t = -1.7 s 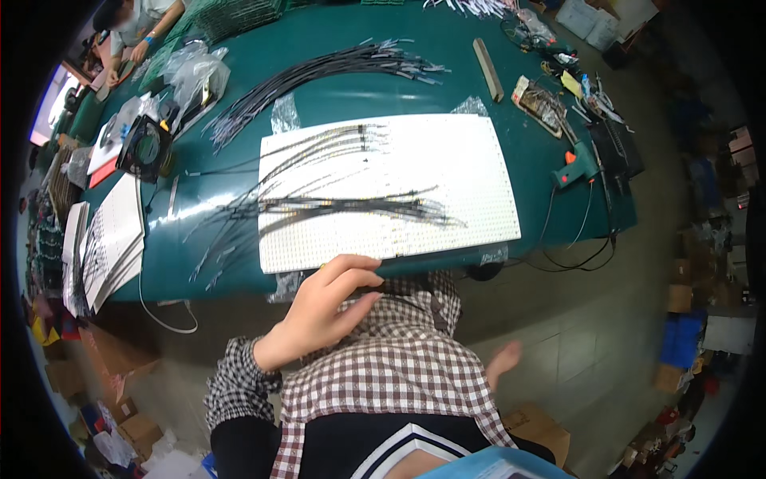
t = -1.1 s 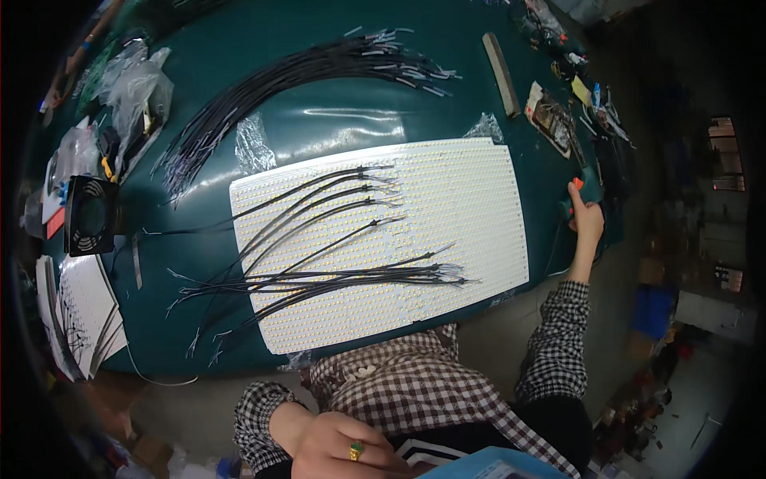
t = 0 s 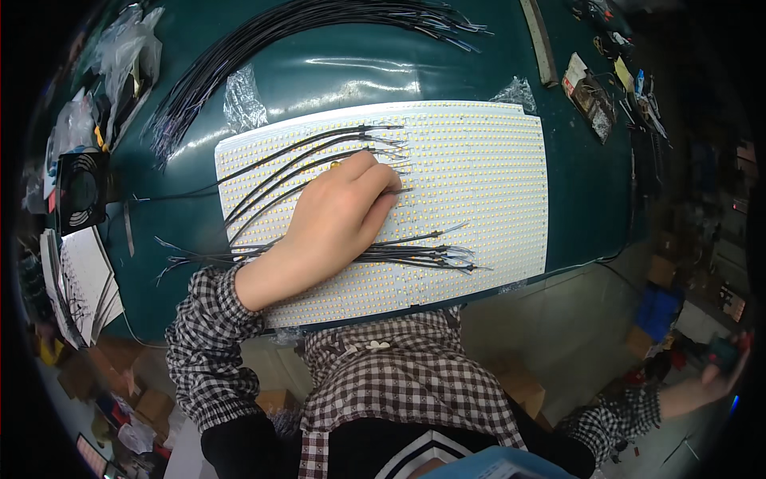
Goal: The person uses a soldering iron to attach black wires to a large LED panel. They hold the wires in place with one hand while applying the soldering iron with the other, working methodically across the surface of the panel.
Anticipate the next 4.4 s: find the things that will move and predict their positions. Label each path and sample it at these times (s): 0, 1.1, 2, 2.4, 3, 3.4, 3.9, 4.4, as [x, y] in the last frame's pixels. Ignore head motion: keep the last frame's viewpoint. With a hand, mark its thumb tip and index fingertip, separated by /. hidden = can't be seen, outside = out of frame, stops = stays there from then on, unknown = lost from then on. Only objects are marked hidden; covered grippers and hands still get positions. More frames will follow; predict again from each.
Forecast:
green soldering gun: [730, 350] [587, 247] [594, 271] [593, 275] [550, 258] [523, 257] [516, 261] [510, 268]
black two-core wire: hidden hidden [298, 228] [297, 230] [276, 233] [278, 247] stops
left hand: [391, 202]/[390, 190] [373, 249]/[371, 242] [432, 226]/[431, 211] [425, 223]/[419, 214] [390, 219]/[384, 214] stops

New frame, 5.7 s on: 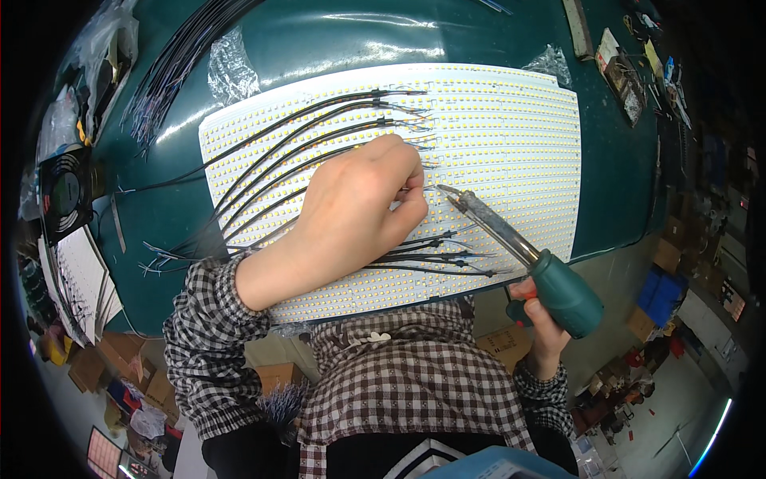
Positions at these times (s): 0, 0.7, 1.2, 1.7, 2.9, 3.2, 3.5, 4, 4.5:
green soldering gun: [542, 266] [578, 247] [587, 217] [575, 249] [542, 268] [539, 268] [538, 268] [545, 269] [561, 263]
left hand: [409, 190]/[406, 184] [429, 194]/[421, 183] [429, 182]/[424, 175] [413, 184]/[408, 177] [411, 195]/[403, 189] stops
right hand: [526, 299]/[528, 271] [562, 281]/[563, 258] [567, 229]/[559, 222] [561, 284]/[562, 258] [513, 305]/[526, 277] [511, 305]/[525, 274] [510, 304]/[525, 273] [514, 305]/[525, 281] [539, 301]/[546, 263]

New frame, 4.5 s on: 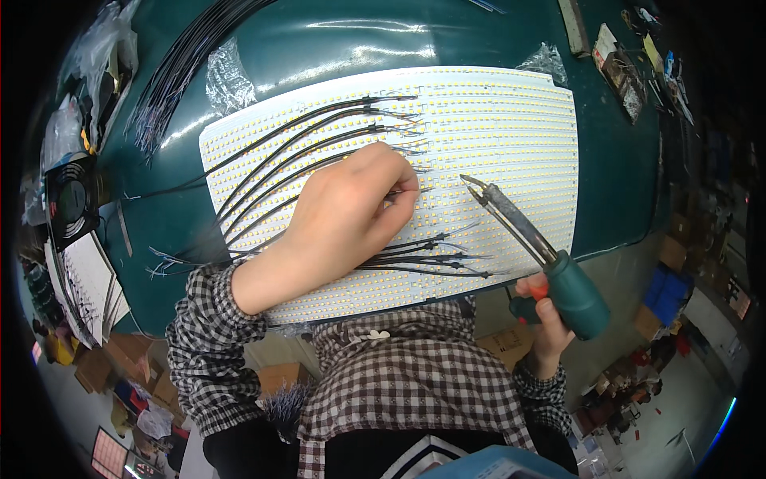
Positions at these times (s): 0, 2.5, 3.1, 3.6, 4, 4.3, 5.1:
green soldering gun: [558, 265] [559, 269] [580, 266] [580, 267] [578, 270] [570, 271] [542, 280]
black two-core wire: hidden [296, 254] [286, 249] [289, 244] [292, 246] [292, 244] [295, 237]
left hand: [406, 197]/[401, 190] [410, 206]/[403, 198] [383, 246]/[389, 235] [402, 229]/[401, 220] [406, 213]/[403, 206] stops
right hand: [535, 302]/[543, 264] [536, 306]/[540, 274] [564, 303]/[564, 267] [565, 305]/[565, 261] [562, 308]/[564, 265] [553, 308]/[554, 270] [513, 315]/[525, 290]

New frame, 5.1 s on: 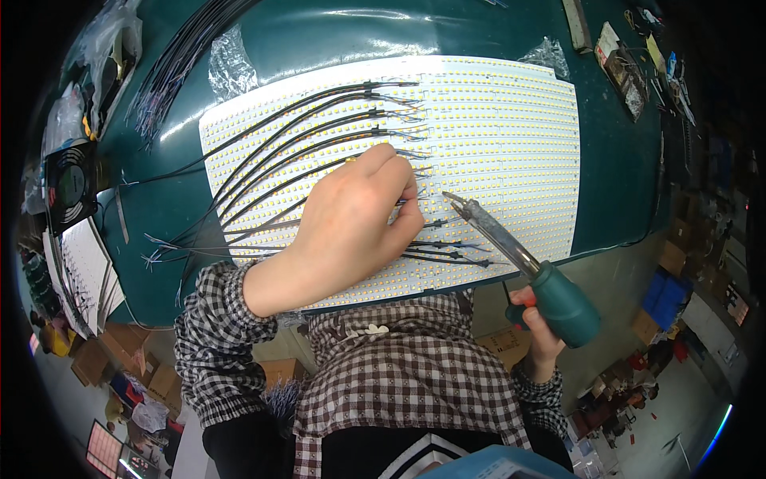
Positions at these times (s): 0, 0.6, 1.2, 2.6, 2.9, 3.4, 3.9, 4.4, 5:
green soldering gun: [542, 274] [530, 274] [537, 274] [537, 275] [533, 274] [531, 274] [538, 274] [562, 272] [575, 264]
black two-core wire: [292, 223] [292, 222] [292, 222] [291, 217] [290, 216] [291, 216] [291, 215] [287, 203] [287, 203]
left hand: [408, 202]/[400, 196] [409, 202]/[399, 197] [409, 202]/[401, 195] [409, 199]/[404, 192] [409, 199]/[403, 194] [408, 198]/[408, 192] [408, 198]/[408, 192] [398, 212]/[412, 195] [393, 225]/[400, 214]
right hand: [513, 310]/[525, 285] [499, 309]/[516, 286] [507, 309]/[518, 286] [506, 308]/[520, 285] [503, 307]/[520, 282] [502, 307]/[520, 279] [507, 307]/[519, 285] [542, 306]/[540, 277] [558, 298]/[560, 257]

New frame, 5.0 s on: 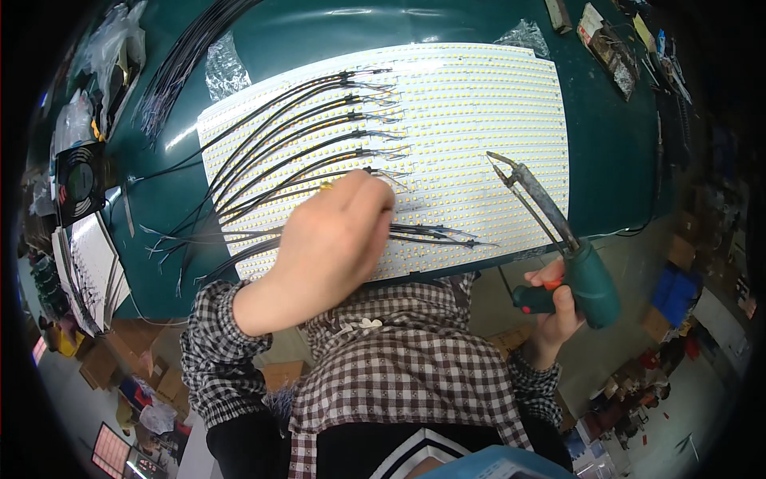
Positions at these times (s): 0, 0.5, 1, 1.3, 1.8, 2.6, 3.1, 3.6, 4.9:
green soldering gun: [577, 253] [573, 253] [572, 261] [560, 270] [538, 278] [528, 278] [528, 277] [539, 276] [542, 275]
black two-core wire: [278, 230] [275, 224] [279, 223] [280, 219] [280, 215] stops
left hand: [383, 213]/[389, 201] [394, 189]/[394, 181] [402, 205]/[399, 201] [402, 204]/[397, 199] [398, 197]/[399, 189] [400, 196]/[398, 189] [399, 196]/[400, 189] [398, 197]/[399, 190] [407, 200]/[400, 196]
right hand: [560, 289]/[561, 247] [559, 293]/[559, 249] [552, 300]/[553, 259] [543, 307]/[544, 266] [509, 312]/[522, 286] [499, 311]/[518, 279] [505, 308]/[514, 286] [505, 310]/[518, 286] [515, 311]/[523, 285]

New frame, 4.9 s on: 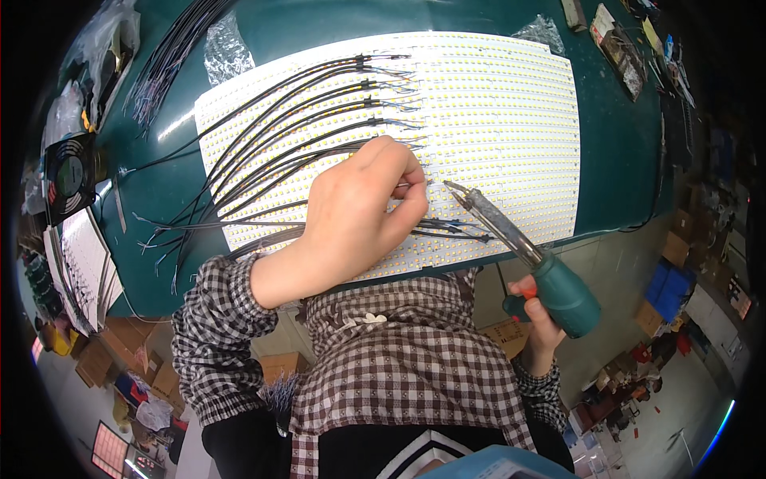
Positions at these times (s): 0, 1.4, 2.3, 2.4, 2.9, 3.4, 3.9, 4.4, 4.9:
green soldering gun: [545, 266] [532, 268] [566, 254] [566, 252] [566, 252] [564, 248] [567, 252] [569, 258] [569, 260]
left hand: [412, 189]/[407, 185] [411, 190]/[406, 184] [408, 230]/[410, 222] [405, 229]/[406, 220] [398, 201]/[399, 193] [398, 199]/[397, 192] [391, 202]/[399, 194] [405, 198]/[395, 193] [397, 198]/[392, 194]
right hand: [518, 301]/[525, 275] [503, 298]/[516, 274] [547, 288]/[550, 251] [546, 288]/[551, 249] [546, 287]/[552, 249] [546, 283]/[551, 245] [546, 288]/[551, 252] [548, 292]/[549, 257] [548, 292]/[547, 260]

